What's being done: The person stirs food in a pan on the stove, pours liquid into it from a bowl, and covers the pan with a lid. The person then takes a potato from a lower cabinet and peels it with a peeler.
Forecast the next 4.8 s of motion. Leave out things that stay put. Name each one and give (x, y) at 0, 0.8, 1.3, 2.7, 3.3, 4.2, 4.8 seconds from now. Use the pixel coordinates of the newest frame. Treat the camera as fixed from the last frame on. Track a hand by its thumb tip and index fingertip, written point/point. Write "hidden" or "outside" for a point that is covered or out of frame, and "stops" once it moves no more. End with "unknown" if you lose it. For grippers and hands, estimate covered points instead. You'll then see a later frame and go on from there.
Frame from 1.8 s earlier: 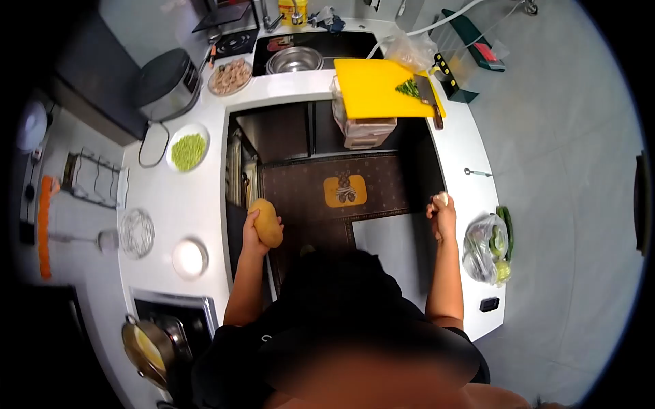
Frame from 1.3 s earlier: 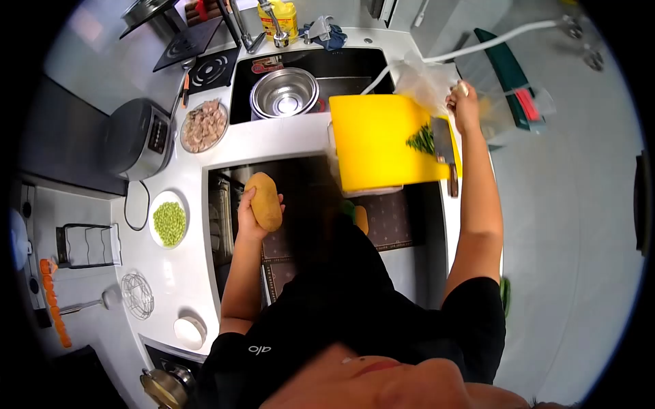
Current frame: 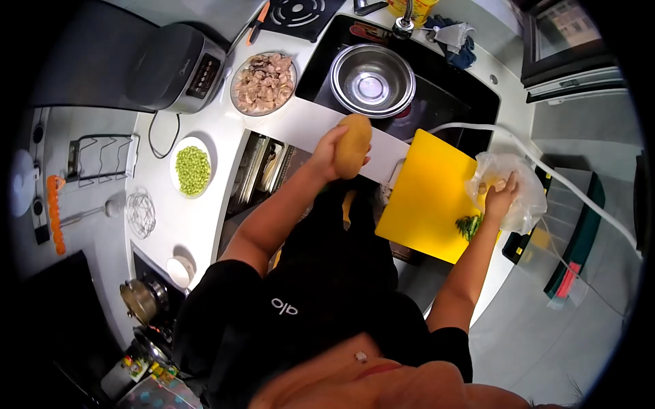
large potato: (351, 146) (479, 180) (494, 145) (326, 136) (348, 151) (252, 179) (153, 269)
translucent plastic bag: (507, 191) (517, 186) (521, 182) (343, 134) (349, 143) (339, 138) (339, 138)
small white garlic piece: (498, 185) (520, 190) (533, 193) (380, 156) hidden hidden hidden
left hand: (341, 126)/(359, 128) (488, 168)/(490, 175) (498, 121)/(505, 131) (336, 135)/(334, 130) (355, 136)/(359, 140) (231, 161)/(259, 150) (142, 266)/(146, 253)
right hand: (498, 182)/(504, 175) (492, 191)/(496, 187) (528, 194)/(531, 194) (374, 162)/(385, 142) (389, 160)/(392, 153) (351, 109)/(353, 93) (69, 208)/(66, 203)

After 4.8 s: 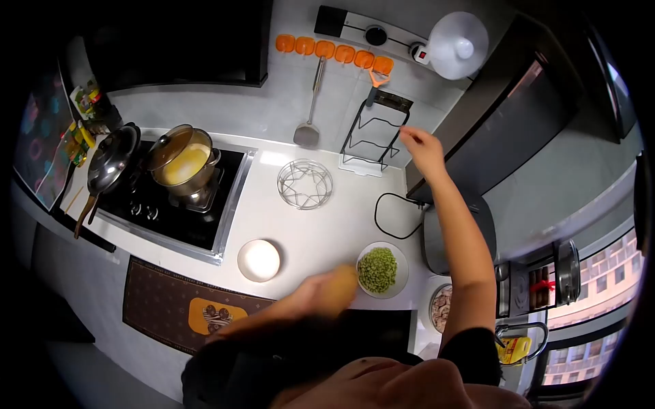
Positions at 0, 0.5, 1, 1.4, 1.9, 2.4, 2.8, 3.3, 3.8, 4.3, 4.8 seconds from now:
large potato: (336, 292) (299, 287) (362, 282) (434, 384) outside (451, 388) (445, 389) (435, 382) (437, 378) (442, 374) (455, 372)
orange peeler with dark handle: (376, 87) (375, 85) (445, 242) (449, 394) (460, 407) (461, 403) (462, 400) (455, 390) (454, 390) (449, 402) (440, 399)
left hand: (334, 272)/(354, 280) (295, 273)/(313, 279) (362, 263)/(380, 276) (447, 374)/(441, 383) (463, 406)/outside (463, 380)/(461, 389) (462, 382)/(454, 388) (454, 377)/(447, 386) (449, 372)/(441, 381) (453, 364)/(447, 375) (465, 361)/(462, 372)
right hand: (403, 138)/(404, 130) (365, 88)/(369, 90) (437, 257)/(441, 248) (441, 406)/(447, 397) (462, 402)/(459, 395) (470, 401)/(468, 394) (455, 393)/(461, 388) (452, 383)/(454, 378) (451, 384)/(450, 381) (449, 392)/(451, 391) (437, 394)/(438, 392)

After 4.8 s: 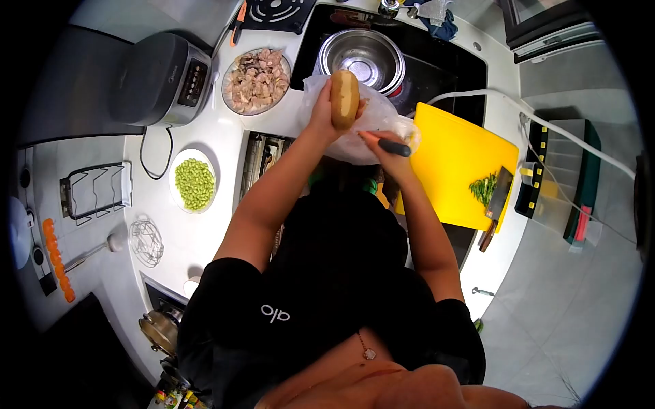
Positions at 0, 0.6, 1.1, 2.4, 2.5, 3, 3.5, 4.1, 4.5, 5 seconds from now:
large potato: (344, 99) (348, 128) (344, 126) (341, 121) (347, 119) (347, 126) (343, 121) (346, 129) (345, 137) (346, 120)
orange peeler with dark handle: (380, 142) (376, 124) (386, 104) (386, 119) (368, 130) (387, 103) (381, 110) (377, 112) (394, 105) (379, 127)
left hand: (327, 81)/(352, 85) (345, 108)/(363, 116) (341, 105)/(354, 114) (334, 100)/(352, 109) (338, 100)/(357, 108) (340, 104)/(359, 116) (336, 102)/(356, 112) (342, 109)/(356, 117) (340, 114)/(357, 130) (340, 103)/(359, 110)
right hand: (368, 142)/(368, 136) (357, 132)/(359, 108) (373, 104)/(370, 104) (369, 121)/(365, 110) (353, 135)/(353, 114) (372, 104)/(366, 99) (368, 112)/(361, 109) (366, 115)/(361, 110) (379, 105)/(375, 107) (360, 131)/(361, 125)

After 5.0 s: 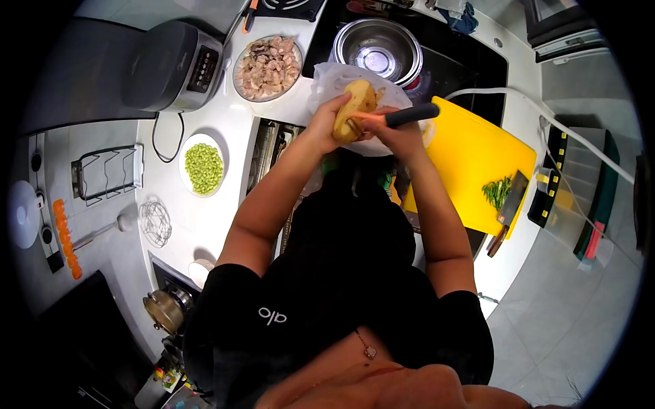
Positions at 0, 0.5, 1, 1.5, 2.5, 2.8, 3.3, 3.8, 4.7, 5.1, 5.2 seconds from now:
large potato: (353, 110) (360, 111) (358, 123) (354, 111) (349, 113) (348, 115) (353, 107) (354, 116) (345, 113) (354, 114) (356, 116)
orange peeler with dark handle: (386, 120) (374, 119) (406, 93) (400, 99) (411, 91) (405, 99) (370, 115) (410, 89) (399, 107) (375, 121) (380, 119)
left hand: (347, 93)/(369, 101) (353, 96)/(376, 106) (353, 102)/(374, 119) (346, 92)/(366, 103) (341, 91)/(362, 104) (338, 93)/(358, 103) (341, 91)/(364, 97) (343, 96)/(363, 107) (335, 95)/(355, 104) (345, 97)/(365, 106) (347, 98)/(366, 107)
right hand: (365, 123)/(367, 116) (357, 128)/(375, 88) (391, 92)/(383, 89) (382, 99)/(375, 92) (390, 88)/(382, 84) (387, 96)/(382, 95) (356, 123)/(366, 87) (393, 85)/(387, 84) (385, 101)/(384, 103) (362, 126)/(362, 119) (365, 124)/(364, 117)

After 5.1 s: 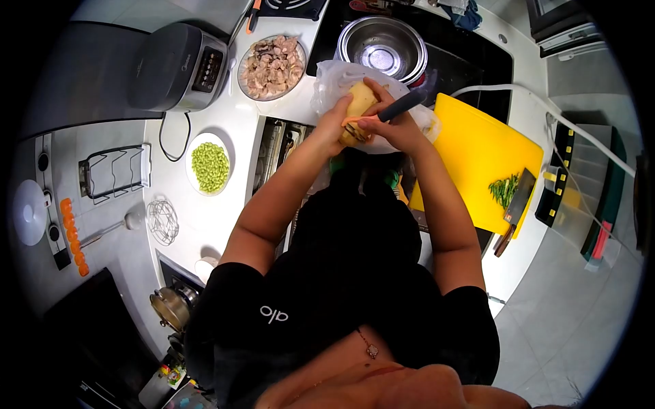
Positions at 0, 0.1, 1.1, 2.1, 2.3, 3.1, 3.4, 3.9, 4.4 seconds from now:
orange peeler with dark handle: (378, 118) (382, 116) (396, 95) (379, 117) (398, 101) (403, 94) (405, 99) (403, 102) (379, 120)
left hand: (348, 94)/(368, 103) (349, 95)/(369, 104) (345, 94)/(362, 105) (348, 89)/(366, 96) (349, 94)/(364, 102) (344, 91)/(359, 97) (343, 91)/(358, 98) (347, 89)/(362, 100) (343, 81)/(370, 94)
right hand: (364, 123)/(364, 116) (367, 121)/(366, 114) (380, 98)/(376, 96) (364, 121)/(363, 106) (381, 100)/(377, 91) (386, 94)/(380, 91) (389, 97)/(388, 97) (387, 98)/(379, 95) (362, 125)/(369, 88)

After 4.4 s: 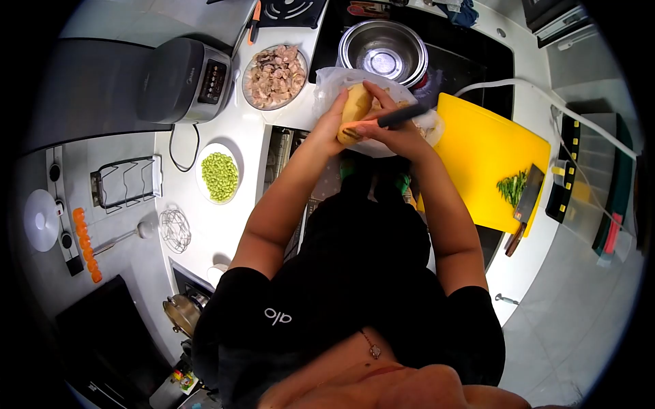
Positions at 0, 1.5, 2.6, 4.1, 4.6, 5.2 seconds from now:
orange peeler with dark handle: (378, 123) (379, 109) (392, 104) (405, 91) (403, 92) (372, 120)
left hand: (341, 87)/(369, 98) (343, 96)/(361, 107) (342, 93)/(358, 104) (330, 89)/(358, 99) (342, 98)/(364, 110) (346, 94)/(371, 99)
right hand: (361, 129)/(367, 91) (365, 113)/(364, 93) (385, 106)/(392, 99) (387, 93)/(388, 83) (388, 93)/(384, 90) (361, 131)/(377, 85)

